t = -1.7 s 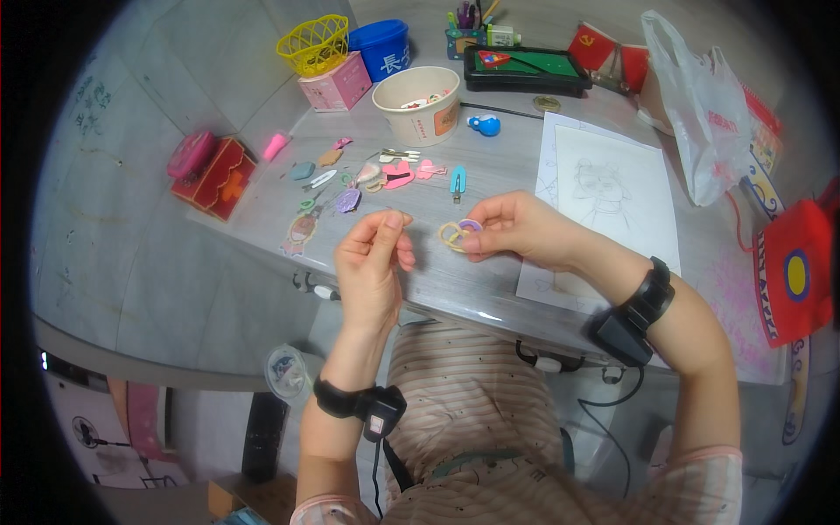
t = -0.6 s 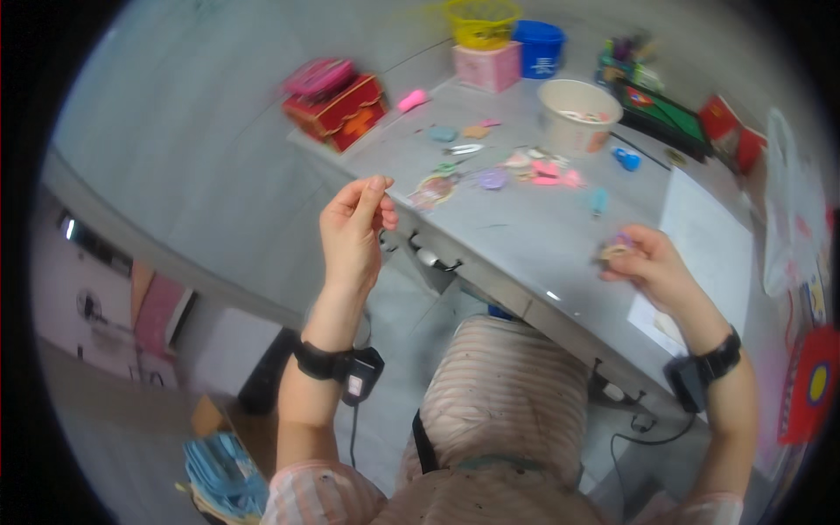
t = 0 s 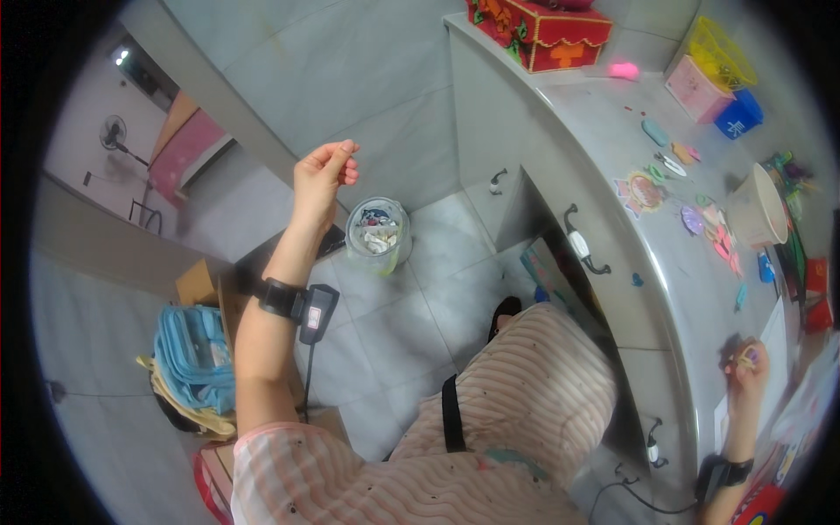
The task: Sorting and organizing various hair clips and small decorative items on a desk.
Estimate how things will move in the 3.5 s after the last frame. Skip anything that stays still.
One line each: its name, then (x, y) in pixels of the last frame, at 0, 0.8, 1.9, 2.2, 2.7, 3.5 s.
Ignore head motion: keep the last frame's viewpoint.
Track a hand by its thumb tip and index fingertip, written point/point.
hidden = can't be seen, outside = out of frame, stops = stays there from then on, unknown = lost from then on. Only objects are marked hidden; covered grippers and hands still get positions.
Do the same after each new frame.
bunch of yellow and purple hair ties: (747, 356) hidden (742, 361) (742, 356) (730, 332) (729, 333)
left hand: (350, 142)/(356, 149) (349, 192)/(348, 197) (366, 191)/(365, 197) (566, 271)/(577, 259) (725, 338)/(732, 322) (725, 336)/(736, 311)
right hand: (741, 363)/(743, 358) (755, 369)/(762, 367) (735, 372)/(739, 363) (733, 364)/(738, 352) (727, 348)/(725, 335) (732, 347)/(725, 341)

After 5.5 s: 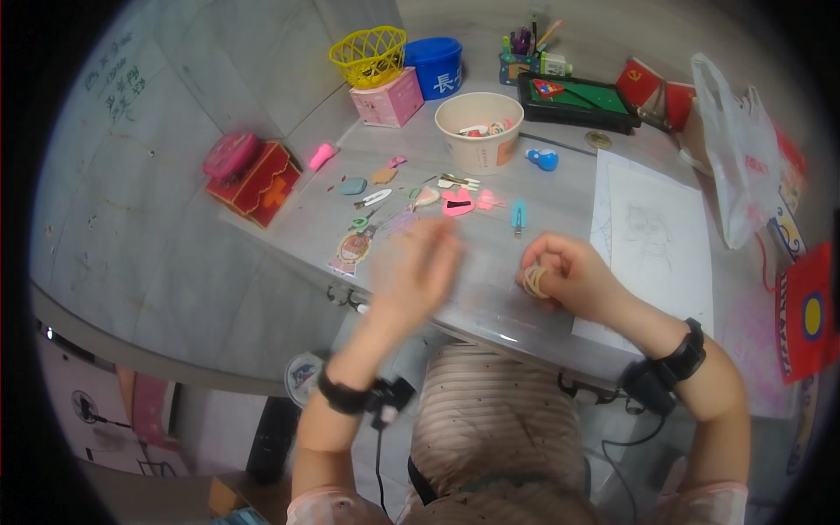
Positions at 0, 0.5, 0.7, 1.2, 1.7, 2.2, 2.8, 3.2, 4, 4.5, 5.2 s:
bunch of yellow and purple hair ties: (535, 280) (542, 285) (543, 281) (551, 272) (543, 285) (552, 299) (557, 291) (561, 287) (536, 324) (524, 336) (529, 347)
green hair tie: (360, 222) (477, 268) (513, 271) hidden hidden hidden hidden hidden (525, 322) (514, 333) (518, 348)
pale green hair tie: (420, 190) (420, 190) (420, 190) (420, 190) (422, 189) (424, 180) (533, 272) hidden hidden hidden hidden
paper bowl of hair clips: (479, 130) (479, 130) (479, 130) (479, 130) (479, 130) (479, 130) (479, 130) (479, 128) (570, 192) (593, 199) (601, 218)
left hand: (444, 249)/(440, 230) (460, 264)/(461, 259) (508, 282)/(513, 265) (530, 309)/(542, 280) (409, 196)/(413, 189) (407, 190)/(414, 179) (525, 274)/(528, 251) (483, 164)/(483, 144) (519, 258)/(538, 230) (540, 257)/(562, 243) (547, 245)/(545, 225)
right hand: (525, 279)/(533, 276) (529, 280)/(530, 270) (531, 283)/(519, 269) (534, 271)/(533, 262) (530, 280)/(531, 275) (539, 299)/(542, 284) (539, 297)/(540, 274) (547, 290)/(551, 273) (526, 325)/(516, 312) (516, 335)/(505, 327) (512, 357)/(496, 330)

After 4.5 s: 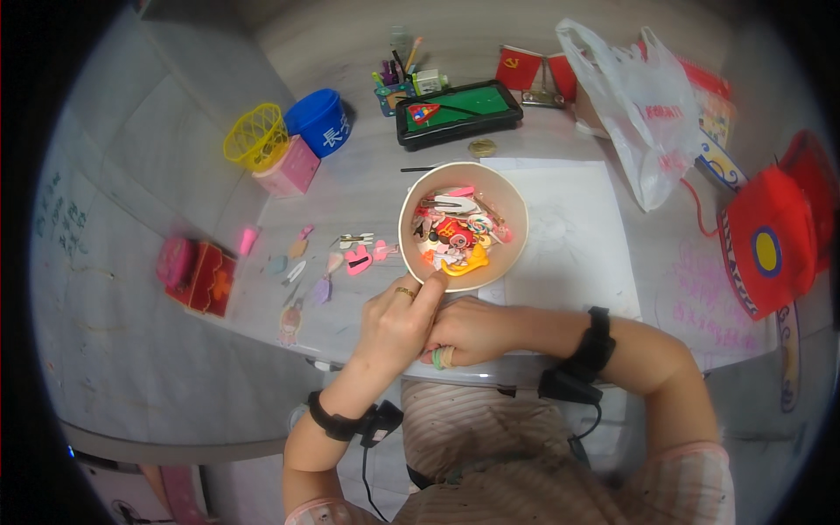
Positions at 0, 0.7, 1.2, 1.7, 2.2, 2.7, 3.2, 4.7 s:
paper bowl of hair clips: (463, 227) (471, 245) stops
light pink cartoon hair clip: (383, 249) (383, 249) (395, 243) (473, 271) (473, 271) (473, 271) hidden hidden
cream skeleton hand hair clip: (357, 239) (357, 239) (357, 239) (357, 239) (358, 227) (447, 245) (466, 261) hidden
left hand: (429, 293)/(440, 279) (433, 281)/(429, 262) (379, 229)/(385, 227) (424, 245)/(426, 224) (345, 245)/(346, 234) (416, 248)/(418, 239) (357, 250)/(356, 233) (308, 277)/(312, 265)
right hand: (437, 359)/(427, 354) (437, 378)/(419, 358) stops

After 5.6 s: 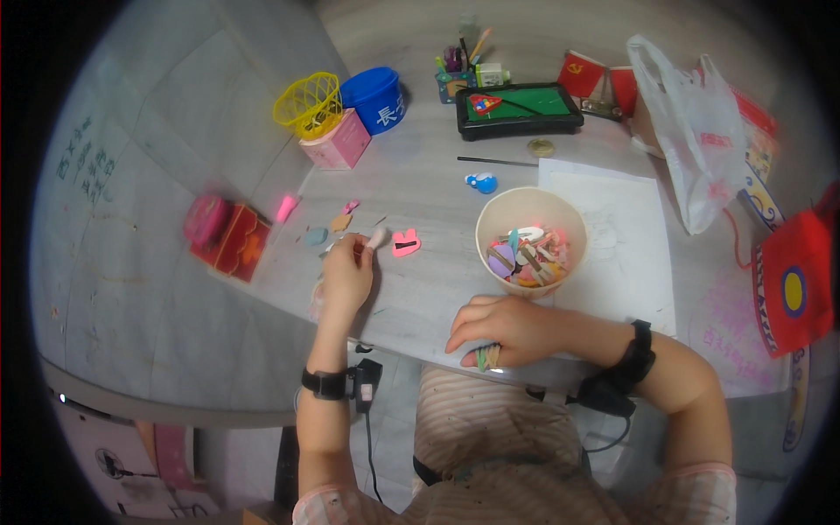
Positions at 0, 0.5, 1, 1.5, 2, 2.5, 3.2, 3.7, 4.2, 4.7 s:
pale pink triangular hair clip: (378, 236) (534, 243) (534, 243) hidden hidden hidden hidden hidden hidden hidden
pink bunny hair clip: (406, 243) (406, 243) (406, 234) (535, 248) hidden hidden hidden hidden hidden hidden
white snap hair clip: (336, 244) (336, 244) (336, 244) (336, 244) (336, 244) (332, 246) (528, 227) hidden hidden hidden
tan bear hair clip: (341, 222) (341, 222) (341, 222) (341, 222) (341, 222) (341, 222) (341, 222) (342, 217) (496, 225) (520, 252)
left hand: (370, 253)/(365, 238) (481, 250)/(481, 222) (398, 237)/(396, 235) (468, 225)/(478, 206) (395, 293)/(400, 284) (326, 262)/(325, 255) (468, 233)/(466, 212) (346, 220)/(343, 212) (473, 215)/(480, 216) (492, 235)/(496, 225)

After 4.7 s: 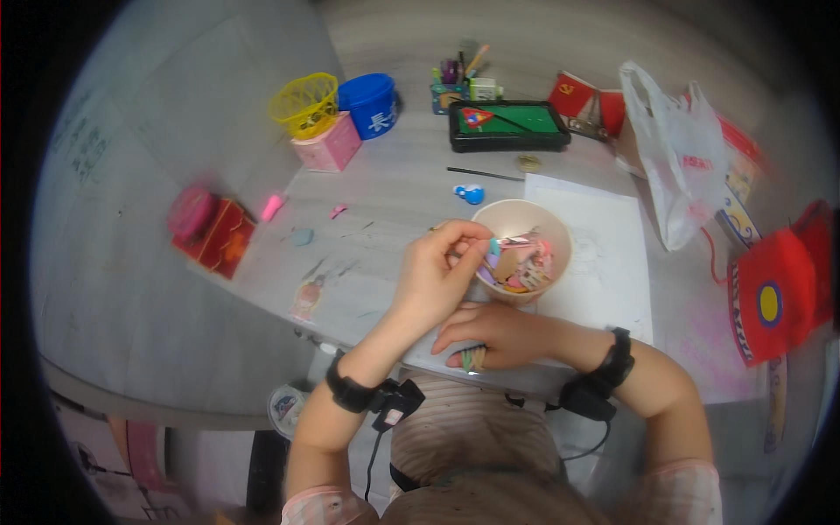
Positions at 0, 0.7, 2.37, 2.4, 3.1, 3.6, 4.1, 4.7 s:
bunch of yellow and purple hair ties: (476, 358) (470, 359) (491, 335) (494, 333) (498, 332) (491, 337) (499, 333) (500, 333)
green hair tie: (467, 358) (461, 360) (486, 335) (489, 335) (493, 332) (485, 336) (493, 333) (496, 332)
tan bear hair clip: (508, 262) hidden (369, 343) (366, 349) (265, 405) (301, 384) (335, 365) (335, 365)
left hand: (482, 245)/(486, 236) (498, 258)/(494, 251) (348, 375)/(337, 361) (336, 379)/(324, 369) (257, 419)/(256, 417) (282, 363)/(284, 359) (272, 333)/(277, 330) (316, 408)/(320, 409)
right hand: (459, 366)/(444, 353) (455, 367)/(440, 352) (467, 340)/(461, 335) (469, 338)/(465, 333) (470, 332)/(473, 331) (466, 343)/(463, 335) (476, 336)/(468, 332) (477, 333)/(484, 327)

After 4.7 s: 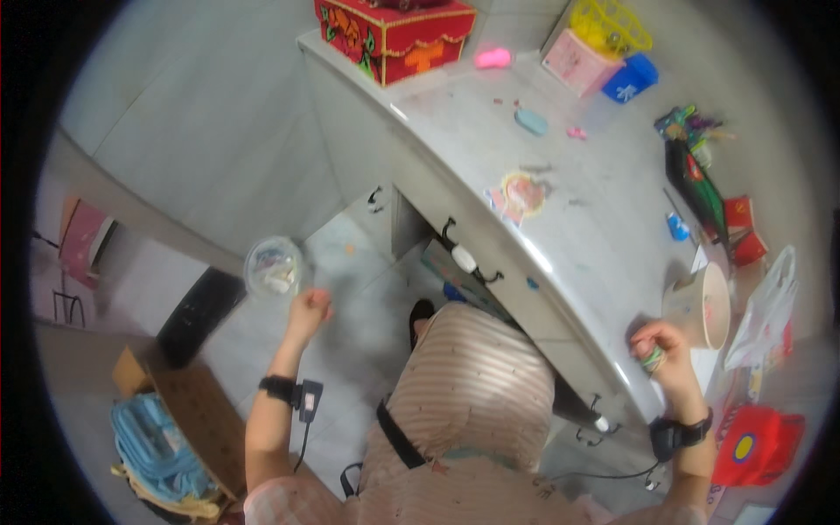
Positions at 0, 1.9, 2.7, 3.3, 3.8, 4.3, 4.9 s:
bunch of yellow and purple hair ties: (654, 358) hidden (439, 192) (627, 402) (696, 365) (700, 223) (615, 81)
green hair tie: (650, 356) hidden hidden (623, 399) (695, 360) (696, 218) hidden
tan bear hair clip: (349, 248) (372, 289) hidden hidden hidden hidden hidden
left hand: (326, 294)/(328, 298) (367, 287)/(365, 288) (341, 281)/(332, 260) (491, 285)/(499, 256) (545, 213)/(546, 208) (554, 218)/(556, 212) (554, 225)/(555, 216)
right hand: (635, 347)/(636, 343) (456, 176)/(468, 111) (439, 189)/(407, 129) (618, 399)/(624, 363) (699, 359)/(705, 340) (704, 224)/(704, 207) (620, 78)/(624, 49)

